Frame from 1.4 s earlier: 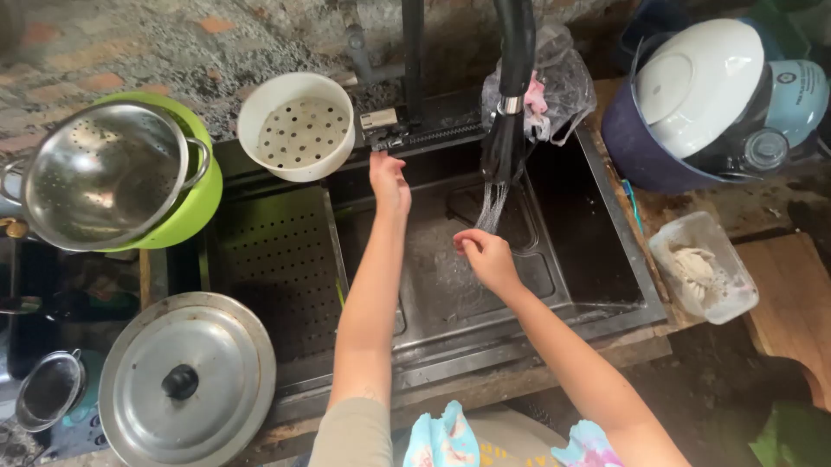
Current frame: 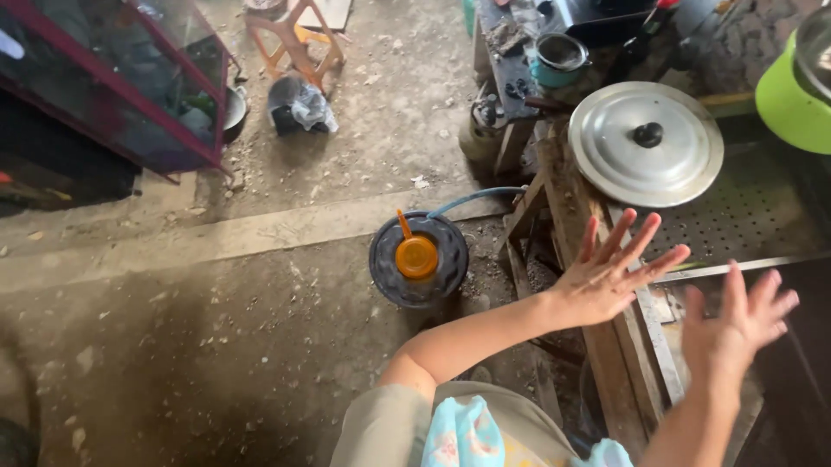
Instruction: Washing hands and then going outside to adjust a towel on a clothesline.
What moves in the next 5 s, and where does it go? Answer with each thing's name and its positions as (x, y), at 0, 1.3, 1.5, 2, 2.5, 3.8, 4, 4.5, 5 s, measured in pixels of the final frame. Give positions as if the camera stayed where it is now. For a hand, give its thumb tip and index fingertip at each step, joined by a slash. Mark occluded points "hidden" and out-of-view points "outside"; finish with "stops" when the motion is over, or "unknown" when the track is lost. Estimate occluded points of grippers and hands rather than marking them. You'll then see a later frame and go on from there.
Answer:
large aluminium lid with black knob: (645, 143) (626, 148) (578, 129) (341, 146) (320, 114) (423, 3) outside outside outside
left hand: (633, 273)/(685, 256) (515, 191)/(529, 145) (467, 189)/(470, 143) (262, 219)/(241, 183) (249, 161)/(241, 120) outside outside outside outside
right hand: (684, 297)/(723, 274) (622, 140)/(624, 128) (573, 124)/(576, 110) (337, 147)/(331, 134) (315, 115)/(315, 100) (417, 2)/outside outside outside outside

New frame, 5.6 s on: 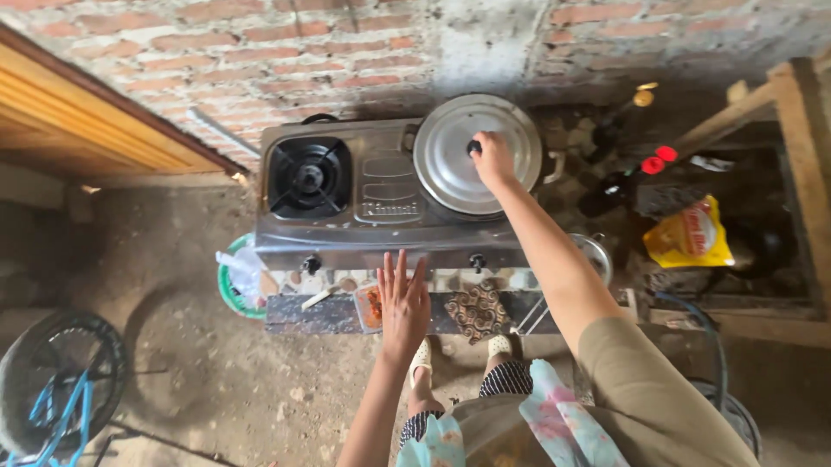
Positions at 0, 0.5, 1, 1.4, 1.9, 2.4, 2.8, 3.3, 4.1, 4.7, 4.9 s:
left hand: (421, 285)/(421, 257) (456, 276)/(465, 248) (627, 444)/(683, 432) outside outside outside outside outside outside outside outside
right hand: (471, 152)/(475, 138) (481, 219)/(496, 186) outside outside outside outside outside outside outside outside outside

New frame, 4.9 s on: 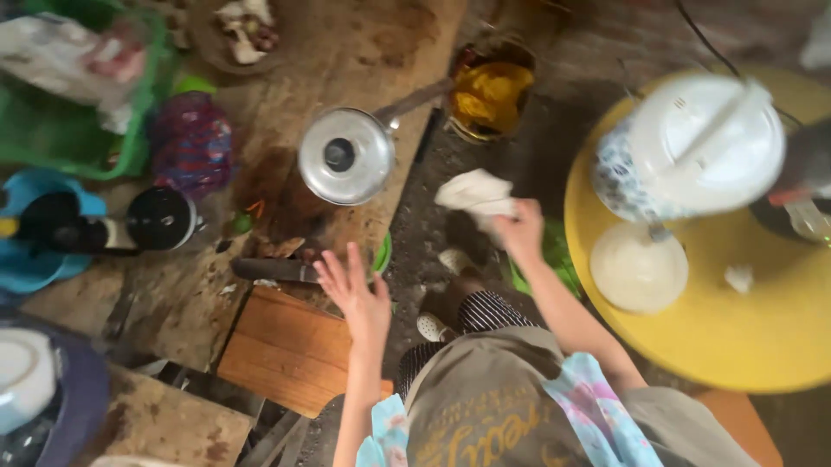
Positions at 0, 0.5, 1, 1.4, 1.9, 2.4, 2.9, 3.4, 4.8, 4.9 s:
crumpled off-white rag: (476, 196) (420, 41) (383, 20) (380, 36) stops
kitchen knife with wooden handle: (286, 270) (286, 270) (286, 270) (286, 270) (291, 246) stops
clear jar with black lid: (164, 218) (164, 218) (164, 218) (164, 218) (164, 218) (164, 218) (170, 212) (180, 241) (307, 2) (298, 6)
left hand: (374, 273)/(352, 243) (371, 249)/(341, 225) (378, 257)/(336, 250) (359, 266)/(336, 291) (361, 257)/(355, 253) (368, 246)/(347, 252) (259, 294)/(249, 287) (265, 277)/(255, 270) (284, 261)/(270, 259) (292, 261)/(278, 260)
right hand: (495, 215)/(504, 204) (432, 53)/(435, 41) (391, 32)/outside (274, 75)/(252, 33) (346, 262)/(328, 254) (238, 229)/(256, 231) (184, 200)/(192, 183) (193, 225)/(181, 222) (318, 10)/outside (276, 31)/outside

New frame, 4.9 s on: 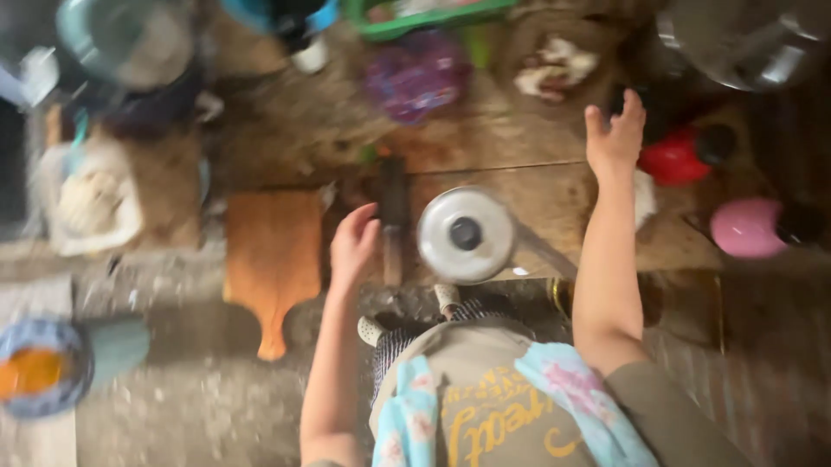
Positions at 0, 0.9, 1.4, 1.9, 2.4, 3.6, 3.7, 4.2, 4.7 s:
pinch of vegetable peel scraps: hidden (339, 185) (359, 149) (372, 138) (374, 122) (339, 168) (339, 158) (320, 153) (311, 142)
left hand: (375, 222)/(371, 206) (262, 332)/(229, 305) (273, 294)/(246, 266) (278, 306)/(259, 284) (271, 313)/(255, 295) (276, 298)/(259, 277) (272, 301)/(257, 281) (266, 313)/(248, 295) (197, 377)/(179, 364)
right hand: (590, 107)/(631, 89) (341, 194)/(337, 178) (351, 174)/(350, 175) (372, 132)/(370, 125) (372, 118)/(370, 113) (338, 169)/(340, 170) (338, 155)/(338, 153) (322, 143)/(320, 142) (304, 142)/(305, 137)

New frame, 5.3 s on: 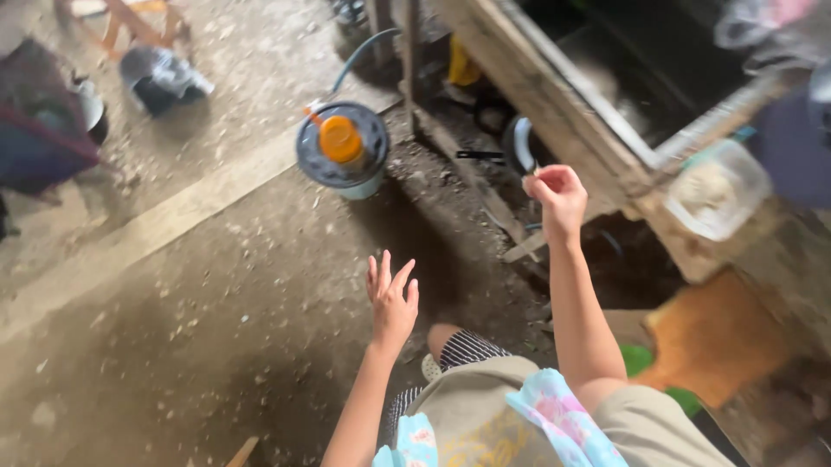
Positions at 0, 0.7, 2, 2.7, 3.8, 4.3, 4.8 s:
pinch of vegetable peel scraps: (531, 180) (266, 32) outside outside outside outside outside
left hand: (415, 283)/(413, 262) (222, 157)/(213, 140) outside outside outside outside outside
right hand: (535, 179)/(540, 173) (269, 32)/(275, 25) outside outside outside outside outside

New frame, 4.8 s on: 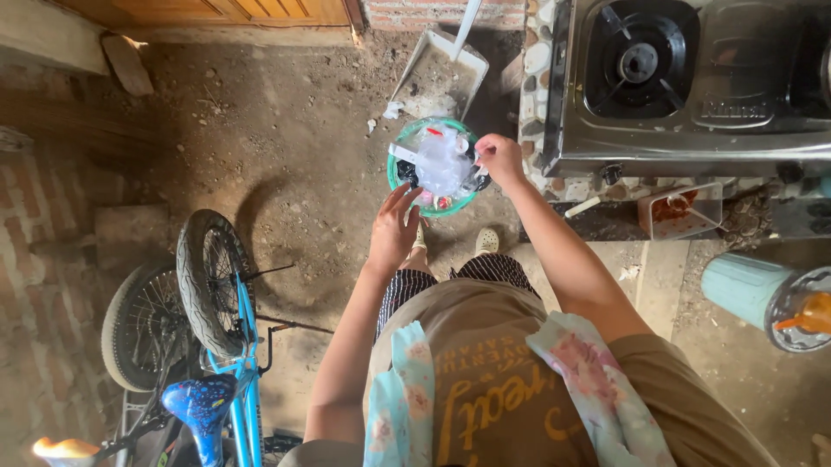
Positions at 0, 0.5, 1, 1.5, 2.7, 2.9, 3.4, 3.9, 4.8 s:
left hand: (417, 208)/(420, 187) (434, 204)/(439, 187) (445, 188)/(452, 171) (555, 227)/(582, 201) (815, 428)/outside outside outside outside outside
right hand: (481, 152)/(476, 148) (478, 148)/(475, 144) (492, 167)/(498, 146) (609, 252)/(663, 236) outside outside outside outside outside

